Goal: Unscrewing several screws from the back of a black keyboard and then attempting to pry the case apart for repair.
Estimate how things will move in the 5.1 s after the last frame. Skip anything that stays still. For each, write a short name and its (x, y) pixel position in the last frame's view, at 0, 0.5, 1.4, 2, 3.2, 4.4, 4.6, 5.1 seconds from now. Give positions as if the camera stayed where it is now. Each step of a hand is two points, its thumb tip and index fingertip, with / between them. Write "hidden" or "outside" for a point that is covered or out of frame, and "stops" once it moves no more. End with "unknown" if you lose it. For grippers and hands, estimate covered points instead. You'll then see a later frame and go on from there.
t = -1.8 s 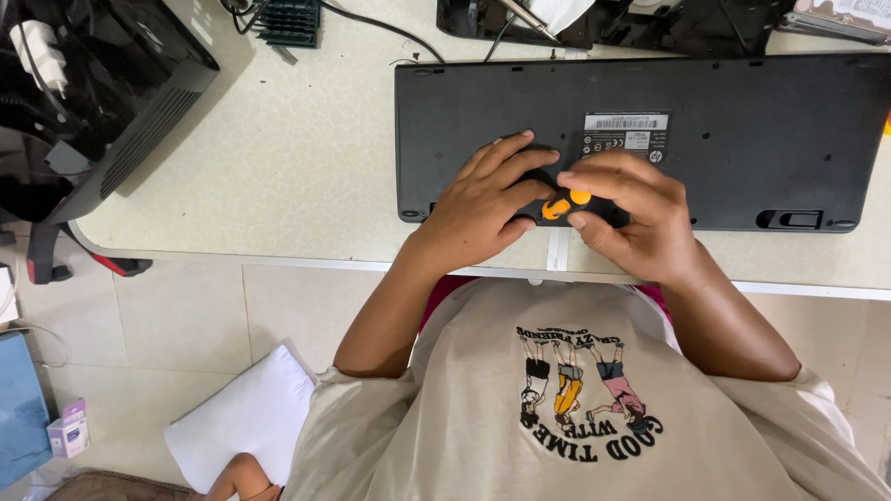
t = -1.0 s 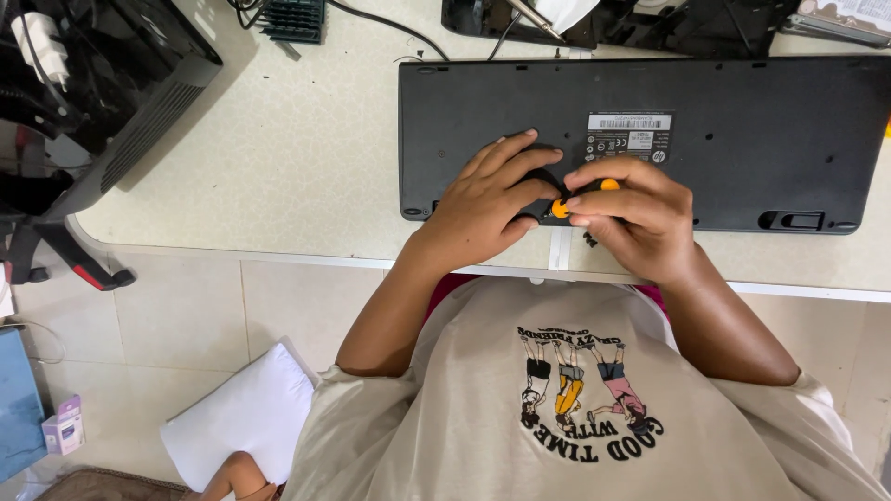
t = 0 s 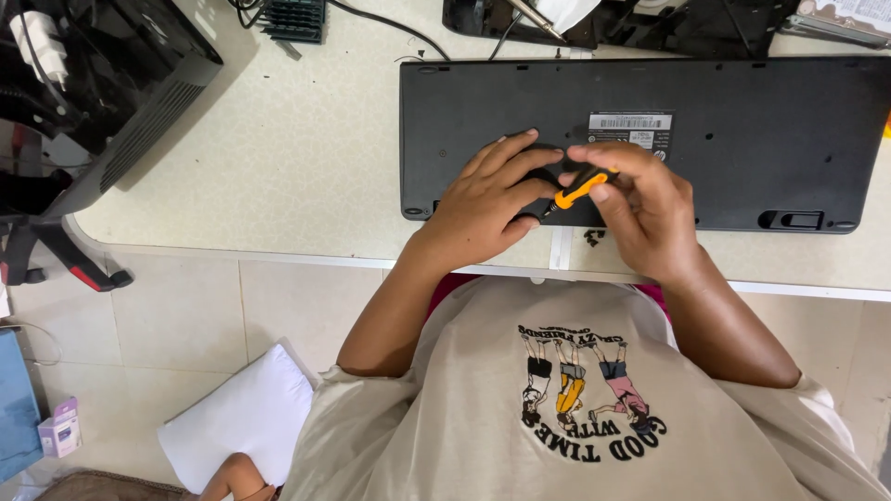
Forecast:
orange and black screwdriver: (579, 192) (582, 195) (600, 192) (718, 163) (439, 123) (428, 137) stops
left hand: (532, 224)/(550, 198) (533, 224)/(551, 199) (551, 216)/(540, 211) (594, 242)/(579, 253) (431, 140)/(440, 58) (440, 159)/(449, 54) (438, 156)/(449, 54) (432, 156)/(450, 55)
right hand: (589, 186)/(587, 157) (596, 192)/(596, 165) (626, 195)/(631, 165) (759, 172)/(788, 135) (447, 130)/(435, 84) (408, 168)/(444, 130) (428, 159)/(439, 131) (428, 157)/(426, 126)

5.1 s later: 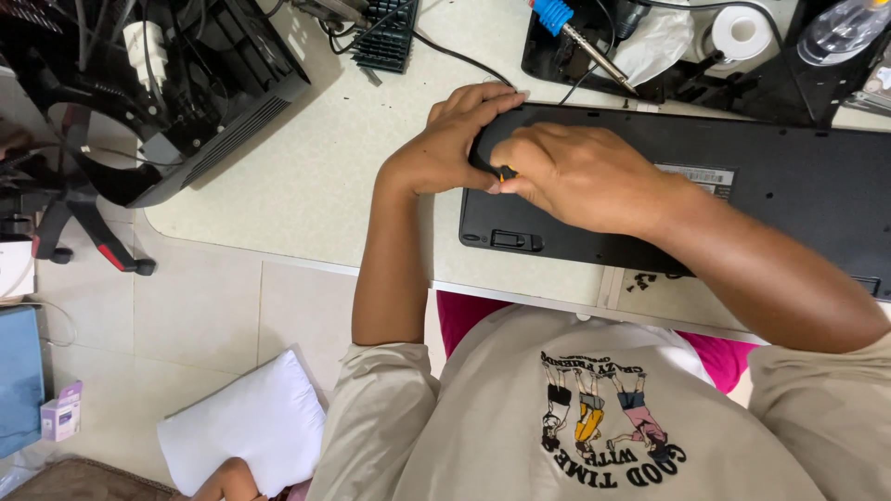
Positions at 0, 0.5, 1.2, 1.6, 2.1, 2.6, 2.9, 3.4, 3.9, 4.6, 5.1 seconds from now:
orange and black screwdriver: (505, 174) (509, 175) (504, 163) (500, 173) (517, 153) (518, 175) (527, 170) (718, 137) (771, 154) (505, 229) (484, 239)
left hand: (497, 188)/(528, 99) (505, 166)/(533, 108) (515, 207)/(509, 167) (523, 207)/(509, 162) (520, 187)/(506, 160) (529, 200)/(529, 179) (511, 192)/(512, 185) (603, 292)/(593, 291) (607, 269)/(614, 267) (479, 233)/(534, 140) (480, 238)/(531, 138)
right hand: (503, 192)/(505, 163) (508, 185)/(503, 165) (502, 181)/(499, 179) (495, 186)/(503, 174) (507, 175)/(496, 165) (520, 161)/(512, 152) (534, 153)/(530, 148) (779, 143)/(821, 114) (856, 154)/(881, 120) (517, 230)/(506, 209) (501, 256)/(486, 242)

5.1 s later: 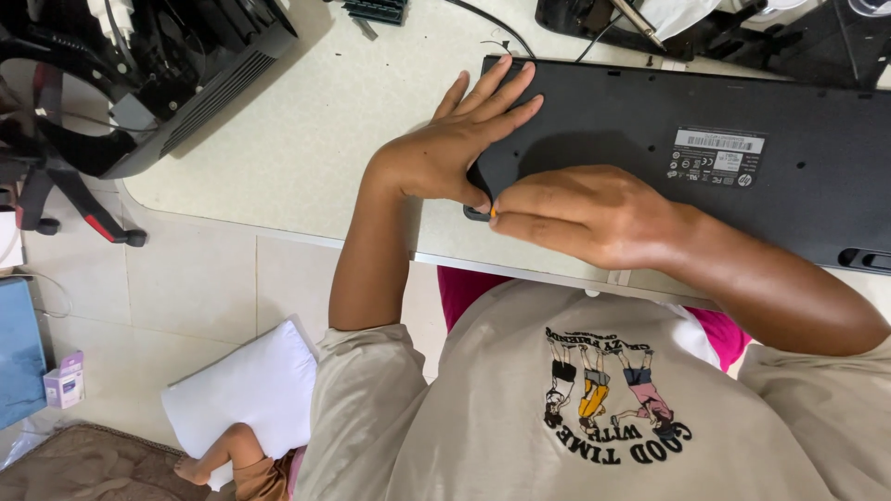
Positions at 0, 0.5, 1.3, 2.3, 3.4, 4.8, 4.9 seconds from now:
orange and black screwdriver: (494, 210) (483, 207) (487, 209) (487, 211) (512, 198) (852, 226) (838, 230)
left hand: (486, 208)/(545, 97) (500, 207)/(547, 98) (489, 213)/(519, 216) (507, 234)/(489, 208) (491, 218)/(493, 210) (664, 265)/(656, 277) (671, 260)/(671, 259)
right hand: (512, 230)/(497, 214) (478, 235)/(481, 217) (485, 251)/(470, 240) (492, 265)/(476, 235) (535, 192)/(512, 210) outside outside

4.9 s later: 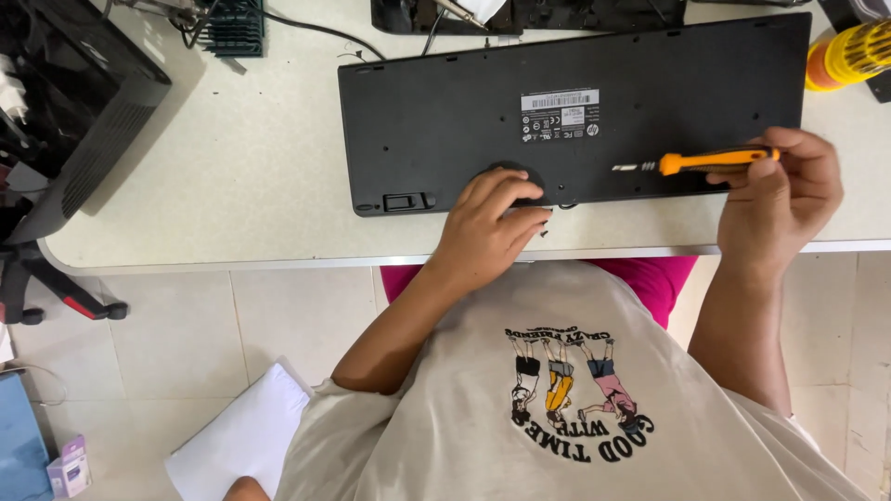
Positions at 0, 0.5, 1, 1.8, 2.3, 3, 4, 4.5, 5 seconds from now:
black keyboard: (574, 118) (574, 118) (570, 125) (574, 112) (569, 118) (573, 65) (560, 58) (565, 65) (564, 66)
orange and black screwdriver: (699, 161) (701, 187) (710, 180) (646, 207) (645, 220) stops
left hand: (544, 217)/(542, 216) (547, 199)/(548, 196) (555, 212)/(572, 156) (496, 124)/(470, 91) (380, 95)/(338, 76) (301, 83)/(237, 47) (526, 60)/(530, 33) (524, 44)/(528, 28) (523, 38)/(531, 26)
right hand: (765, 157)/(771, 138) (762, 188)/(746, 162) (772, 165)/(740, 154) (653, 210)/(647, 218) (720, 126)/(784, 86) (753, 78)/outside (621, 25)/(611, 14) (603, 15)/(577, 6) (609, 8)/(576, 15)

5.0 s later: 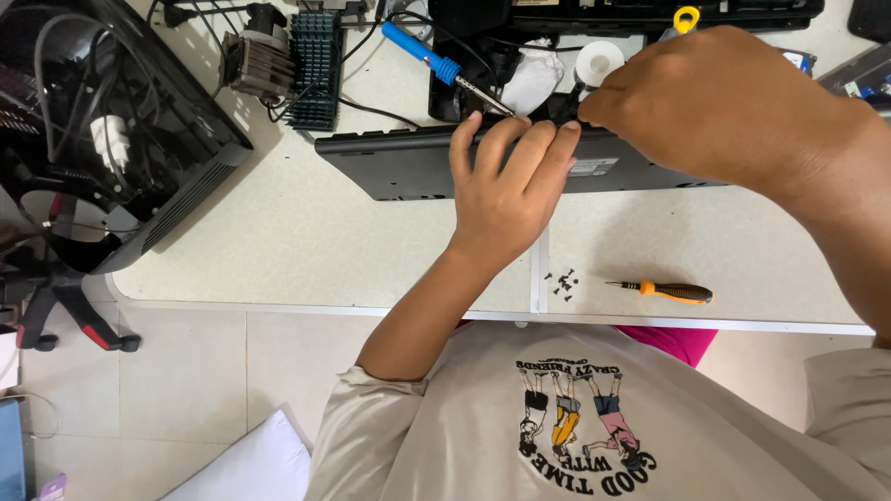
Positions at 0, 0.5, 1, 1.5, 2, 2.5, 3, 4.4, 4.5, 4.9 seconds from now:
black keyboard: (596, 159) (595, 161) (593, 165) (589, 169) (597, 165) (599, 159) (585, 161) (558, 170) (565, 167) (552, 166)
left hand: (565, 138)/(572, 129) (551, 130)/(569, 133) (565, 149)/(564, 144) (584, 153)/(567, 149) (587, 161)/(570, 156) (587, 153)/(569, 152) (618, 191)/(564, 179) (499, 172)/(472, 160) (411, 139)/(336, 126) (370, 135)/(344, 119)
right hand: (633, 117)/(604, 119) (649, 111)/(628, 124) (620, 114)/(650, 140) (621, 117)/(646, 135) (617, 117)/(631, 134) (739, 147)/(723, 133) (744, 138)/(751, 133) (596, 150)/(572, 140) (598, 150)/(574, 142) (588, 143)/(574, 130)

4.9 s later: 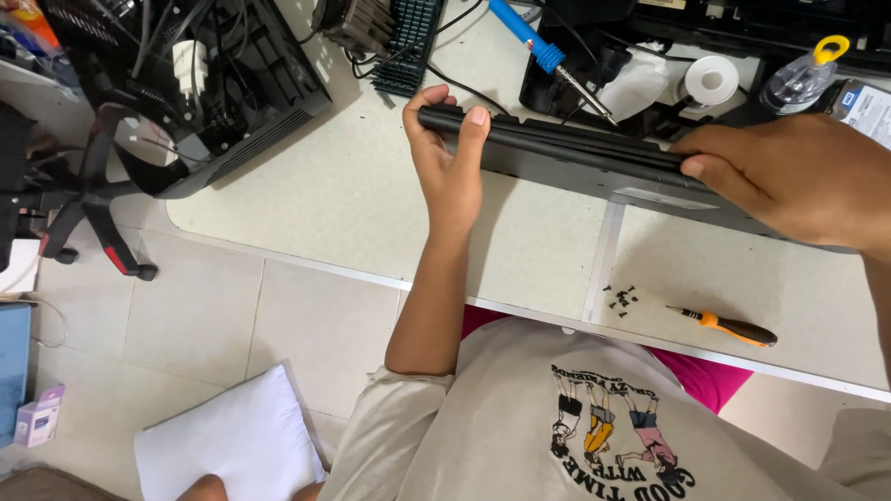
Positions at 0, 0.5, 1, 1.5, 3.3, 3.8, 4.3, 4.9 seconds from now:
black keyboard: (657, 180) (640, 186) (636, 181) (638, 177) (705, 187) (722, 183) (691, 163) (657, 138)
left hand: (477, 112)/(448, 91) (479, 116)/(444, 91) (476, 110)/(442, 84) (472, 112)/(439, 83) (454, 124)/(427, 83) (449, 121)/(437, 77) (464, 70)/(453, 50) outside
right hand: (697, 163)/(677, 147) (598, 138)/(570, 119) (525, 122)/(502, 113) (513, 120)/(498, 112) outside outside outside (868, 211)/(866, 192)

